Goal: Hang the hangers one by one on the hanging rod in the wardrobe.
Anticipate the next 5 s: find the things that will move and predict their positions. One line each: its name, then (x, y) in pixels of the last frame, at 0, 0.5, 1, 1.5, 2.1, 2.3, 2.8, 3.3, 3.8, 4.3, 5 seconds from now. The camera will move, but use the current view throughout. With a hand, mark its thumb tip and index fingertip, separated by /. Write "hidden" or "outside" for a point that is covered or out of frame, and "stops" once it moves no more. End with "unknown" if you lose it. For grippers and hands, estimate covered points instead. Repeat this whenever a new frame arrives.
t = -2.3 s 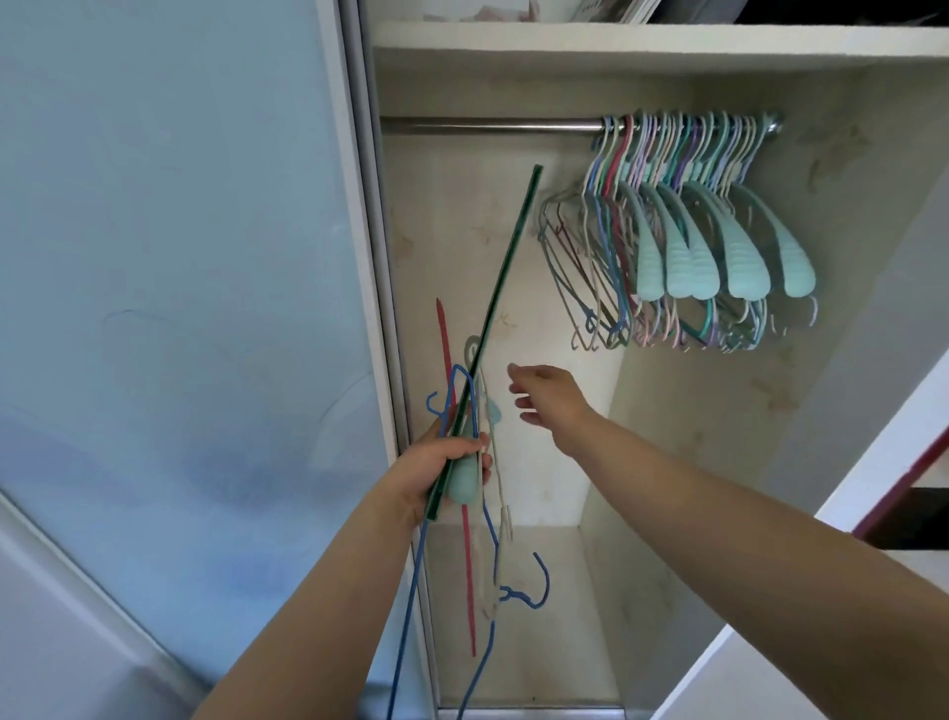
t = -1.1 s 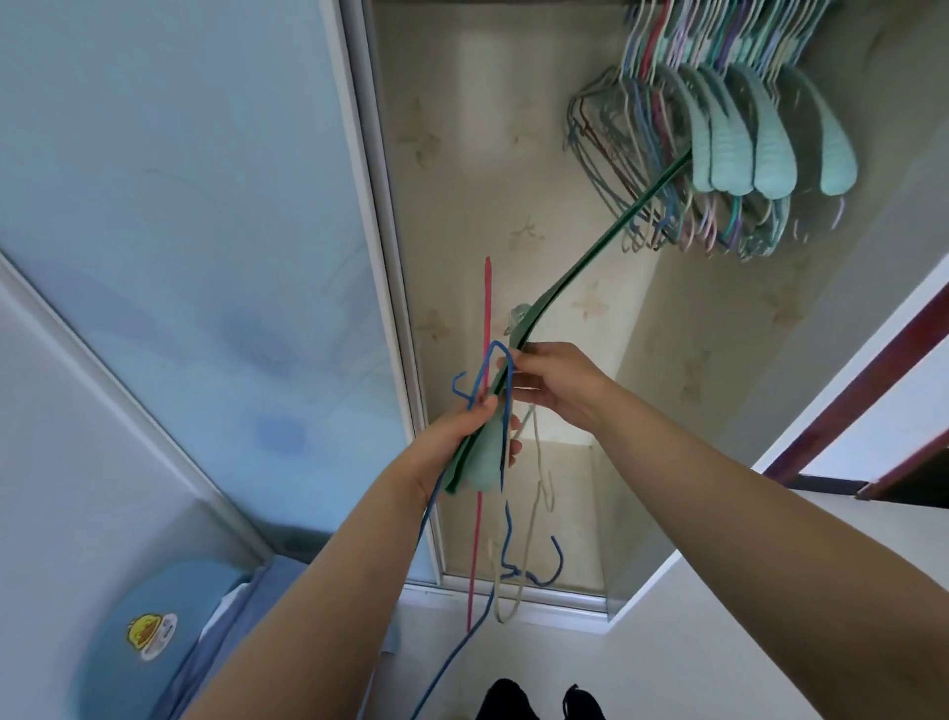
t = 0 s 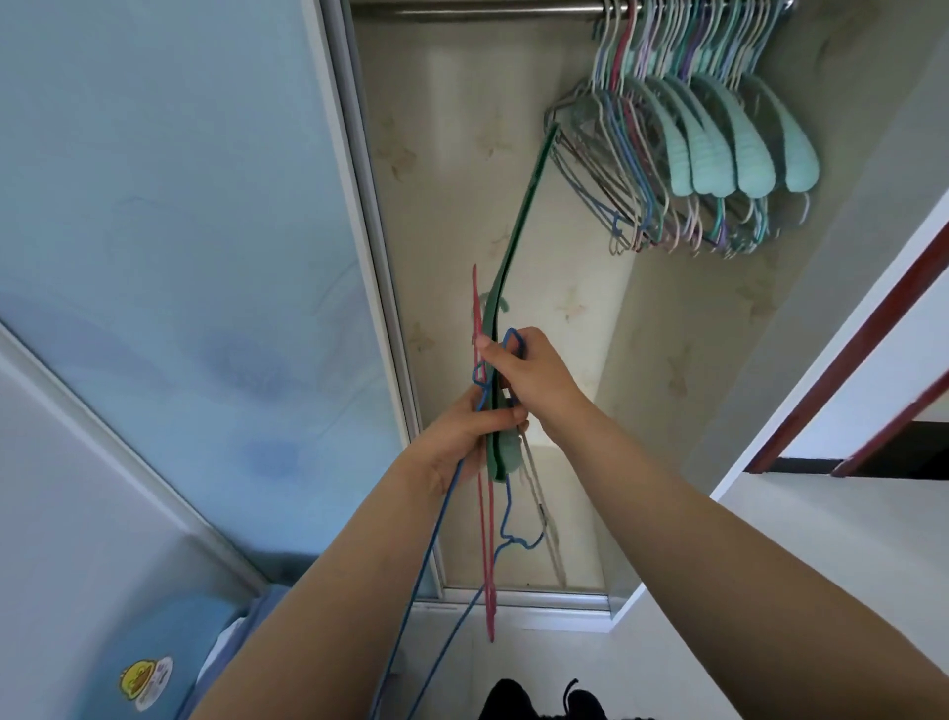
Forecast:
dark blue wire hanger: (467, 527) (460, 513) (519, 506) (653, 550) (577, 497) (567, 510) (526, 521) (557, 501) (579, 376) (552, 118) (567, 147)
dark green plastic hanger: (498, 290) (453, 291) (454, 300) (474, 301) (494, 324) (482, 327) (452, 347) (447, 335) (441, 308) (447, 238) (445, 251)
cream wire hanger: (541, 497) (554, 501) (556, 433) (539, 422) (515, 426) (481, 461) (465, 483) (526, 462) (507, 420) (473, 405) (452, 402)
mint plastic hanger: (507, 445) (498, 435) (511, 392) (505, 388) (506, 402) (487, 413) (452, 432) (482, 418) (470, 386) (446, 341) (470, 342)
red wire hanger: (483, 460) (479, 463) (486, 423) (484, 416) (453, 446) (440, 453) (429, 479) (467, 446) (464, 432) (448, 390) (423, 407)
left hand: (529, 416)/(530, 388) (488, 362)/(531, 375) (503, 357)/(503, 358) (507, 343)/(500, 355) (467, 379)/(473, 399) (470, 400)/(462, 415) (465, 440)/(453, 428) (482, 395)/(477, 398) (463, 339)/(465, 352) (447, 288)/(445, 315) (442, 301)/(447, 335)
right hand: (476, 335)/(505, 354) (497, 369)/(506, 375) (572, 363)/(563, 371) (662, 392)/(649, 410) (683, 335)/(668, 345) (647, 347)/(641, 364) (538, 433)/(553, 473) (580, 559)/(584, 563) (610, 461)/(608, 467) (550, 201)/(549, 214) (546, 238)/(550, 266)

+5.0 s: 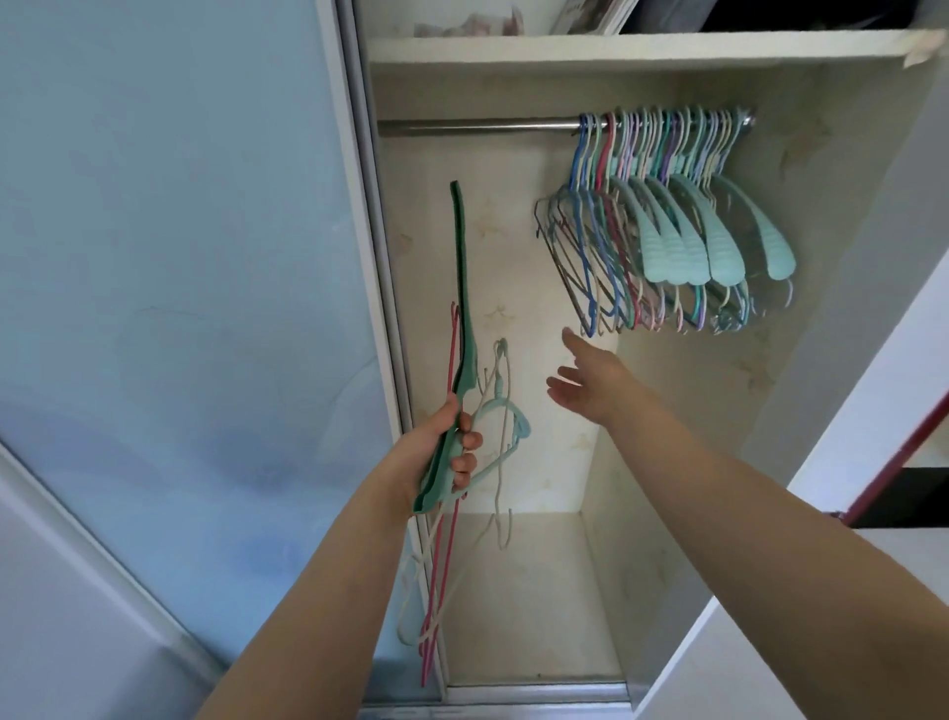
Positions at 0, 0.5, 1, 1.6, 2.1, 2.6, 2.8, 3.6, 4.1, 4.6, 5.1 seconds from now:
dark green plastic hanger: (466, 349) (467, 371) (533, 336) (520, 356) (476, 394) (544, 166) (539, 187) (569, 198) stops
cream wire hanger: (474, 497) (502, 544) (505, 536) (478, 557) (469, 561) (472, 474) (477, 455) (486, 447) (536, 421) (537, 433) (539, 441)
mint plastic hanger: (489, 434) (488, 453) (492, 500) (458, 494) (455, 493) (460, 433) (463, 419) (457, 413) (457, 439) (455, 451) (485, 433)
red wire hanger: (445, 505) (472, 521) (471, 520) (451, 547) (448, 552) (452, 481) (454, 470) (467, 483) (450, 486) (455, 516) (482, 508)
left hand: (460, 393)/(466, 427) (474, 414)/(496, 459) (484, 439)/(499, 464) (454, 479)/(465, 478) (455, 474)/(464, 473) (463, 411)/(476, 405) (470, 392)/(477, 378) (461, 384)/(468, 383) (464, 407)/(466, 408) (451, 428)/(463, 427) (460, 419)/(476, 421)
right hand: (555, 328)/(558, 351) (461, 494)/(486, 449) (548, 445)/(522, 459) (555, 432)/(543, 430) (541, 437)/(539, 438) (570, 252)/(572, 222) (572, 255)/(566, 222) (488, 488)/(491, 532) (591, 478)/(570, 482) (601, 489)/(578, 498) (597, 503)/(577, 519)

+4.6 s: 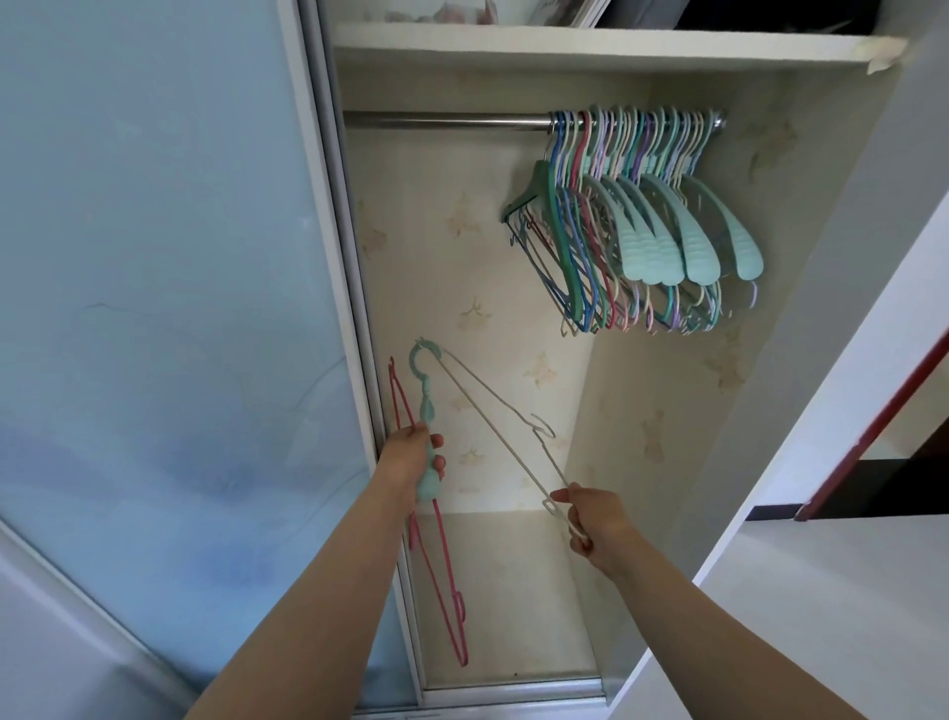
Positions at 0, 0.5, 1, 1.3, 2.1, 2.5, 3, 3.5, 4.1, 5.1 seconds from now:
cream wire hanger: (512, 434) (514, 441) (549, 455) (543, 449) (534, 446) (499, 384) (519, 226) (548, 233) stops
mint plastic hanger: (429, 453) (459, 434) (484, 450) (462, 457) (434, 486) (442, 452) (452, 354) (465, 363) (540, 406) (561, 407)
red wire hanger: (429, 520) (456, 511) (404, 528) (445, 527) (459, 550) (442, 508) (440, 409) (450, 422) (464, 411) (433, 360)
left hand: (424, 429)/(437, 428) (433, 420)/(449, 422) (434, 433)/(458, 434) (436, 438)/(450, 438) (427, 467)/(430, 457) (435, 429)/(443, 425) (446, 338)/(454, 333) (449, 338)/(464, 339) (462, 341)/(470, 339) (461, 296)/(438, 314)
right hand: (575, 488)/(553, 498) (572, 502)/(552, 519) (636, 516)/(616, 531) (619, 504)/(599, 512) (585, 493)/(568, 486) (541, 393)/(531, 381) (545, 229)/(539, 211) (530, 274)/(560, 256) (571, 388)/(563, 411) (649, 371)/(652, 388)

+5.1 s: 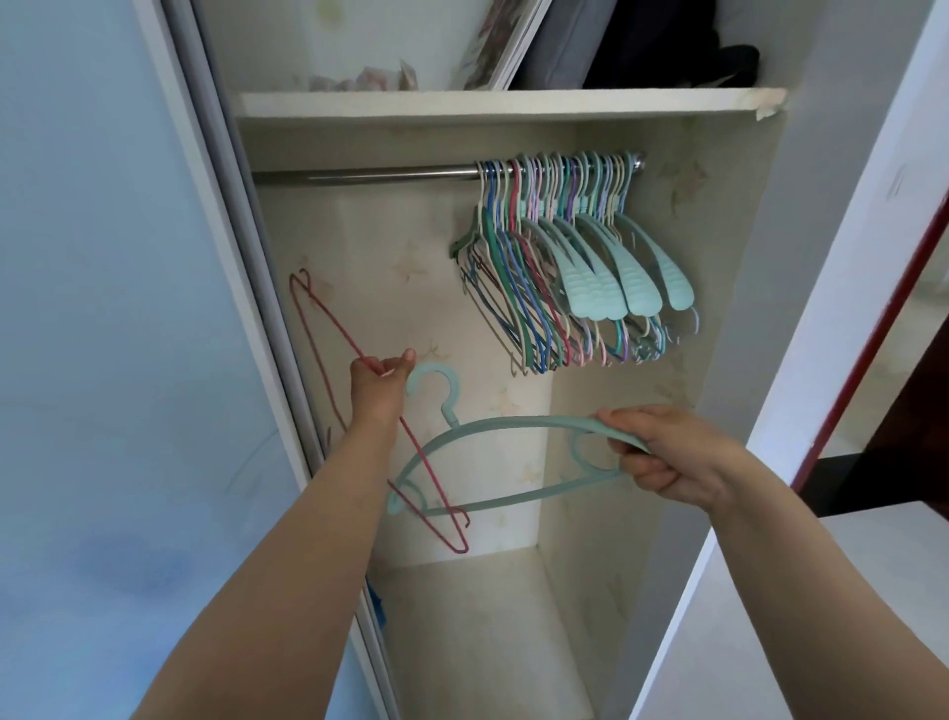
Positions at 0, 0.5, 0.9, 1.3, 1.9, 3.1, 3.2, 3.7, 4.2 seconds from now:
mint plastic hanger: (512, 457) (495, 434) (500, 374) (458, 242) (484, 259) (479, 266) stops
red wire hanger: (381, 416) (382, 401) (389, 435) (387, 440) (392, 387) (422, 346) (423, 293) (451, 282) (452, 294)
left hand: (406, 347)/(383, 367) (405, 349)/(411, 346) (369, 353)/(394, 350) (381, 362)/(395, 342) (381, 368)/(396, 353) (384, 391)/(392, 377) (392, 385)/(405, 371) (402, 387)/(420, 379) (471, 460)/(488, 457)
right hand: (596, 411)/(600, 428) (573, 396)/(592, 416) (586, 349)/(595, 370) (496, 233)/(486, 254) (509, 269)/(504, 284) (485, 371)/(491, 380) (489, 331)/(498, 337) (502, 308)/(505, 296) (524, 408)/(524, 398)

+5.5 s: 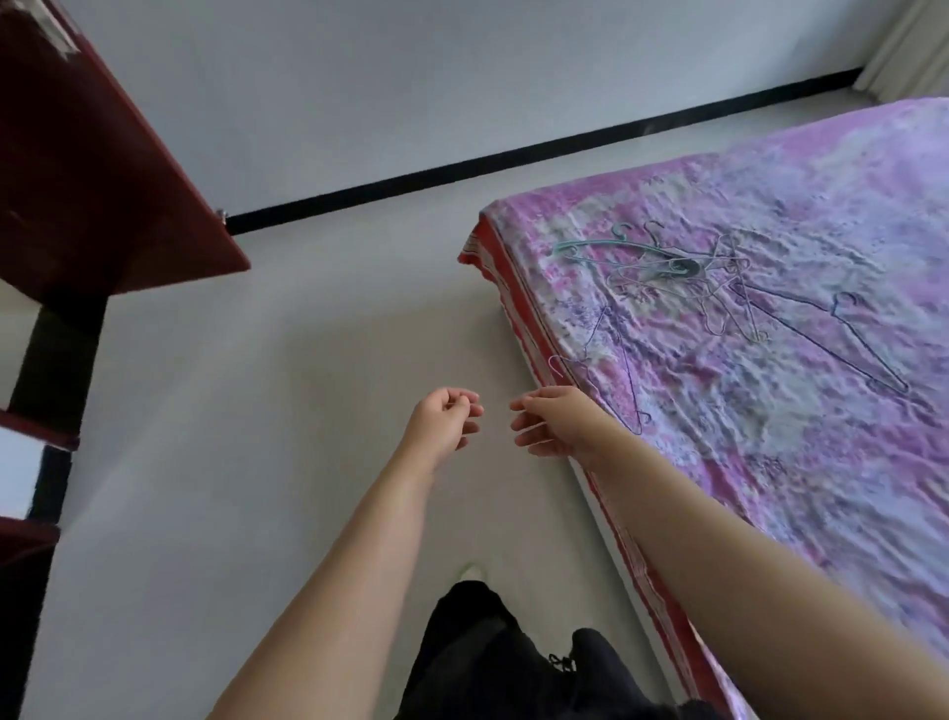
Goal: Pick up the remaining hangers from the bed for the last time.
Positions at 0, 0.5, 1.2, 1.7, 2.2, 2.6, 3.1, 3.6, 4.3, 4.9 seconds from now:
purple wire hanger: (611, 368) (611, 368) (611, 368) (620, 324) (648, 295) (597, 333) (617, 264) (675, 272) (672, 310) (663, 341)
bunch of mint and pale hangers: (675, 272) (675, 272) (675, 272) (675, 272) (675, 272) (675, 272) (675, 272) (673, 270) (666, 296) (646, 322)
light blue wire hanger: (823, 330) (823, 330) (823, 330) (823, 330) (823, 330) (823, 330) (823, 330) (823, 330) (805, 339) (801, 365)
left hand: (460, 397)/(477, 399) (554, 300)/(567, 302) (629, 273)/(638, 277) (609, 258)/(600, 257) (650, 271)/(639, 270) (603, 321)/(585, 323) (614, 253)/(609, 254) (683, 283)/(670, 252) (681, 308)/(665, 282) (664, 323)/(659, 321)
right hand: (526, 402)/(511, 409) (626, 318)/(616, 317) (642, 343)/(643, 349) (640, 308)/(627, 302) (670, 300)/(668, 296) (625, 348)/(639, 321) (657, 279)/(650, 260) (713, 287)/(756, 288) (731, 290)/(731, 315) (727, 321)/(725, 317)

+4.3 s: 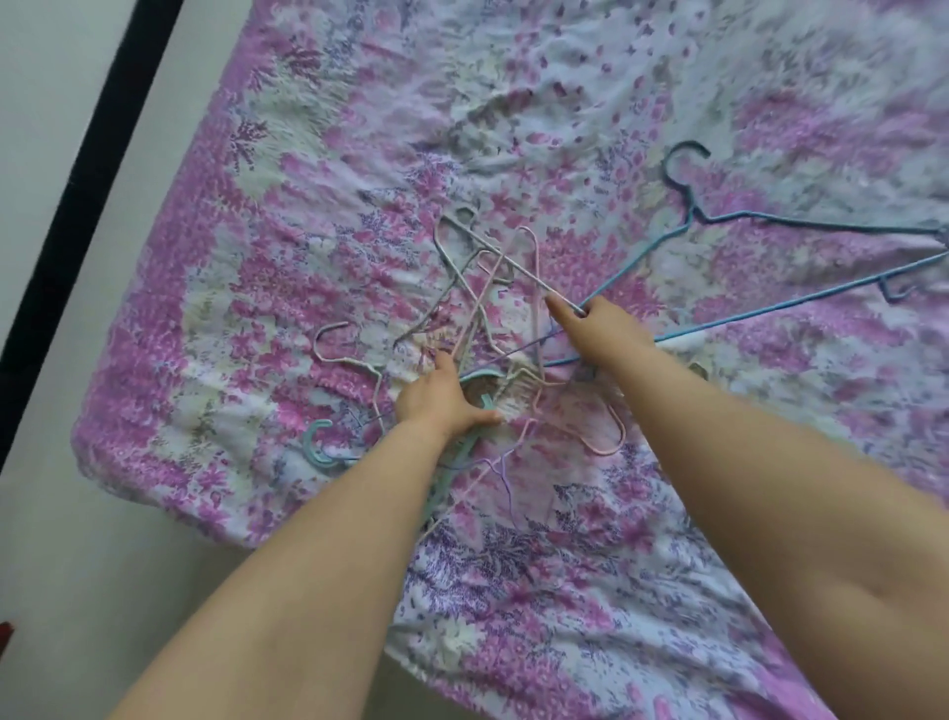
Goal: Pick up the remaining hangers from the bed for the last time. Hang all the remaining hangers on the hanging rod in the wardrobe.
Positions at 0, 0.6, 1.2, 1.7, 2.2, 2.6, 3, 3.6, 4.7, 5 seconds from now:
purple wire hanger: (489, 401) (522, 506) (428, 683) outside outside hidden hidden hidden hidden hidden
bunch of mint and pale hangers: (460, 393) (471, 513) (352, 667) outside outside hidden hidden hidden hidden hidden
light blue wire hanger: (727, 267) (757, 339) (682, 386) outside outside hidden hidden hidden hidden hidden
left hand: (499, 411)/(437, 355) (498, 483)/(487, 497) (335, 694)/(333, 649) outside outside unknown
right hand: (548, 299)/(582, 327) (586, 360)/(580, 370) (531, 474)/(517, 482) outside outside unknown

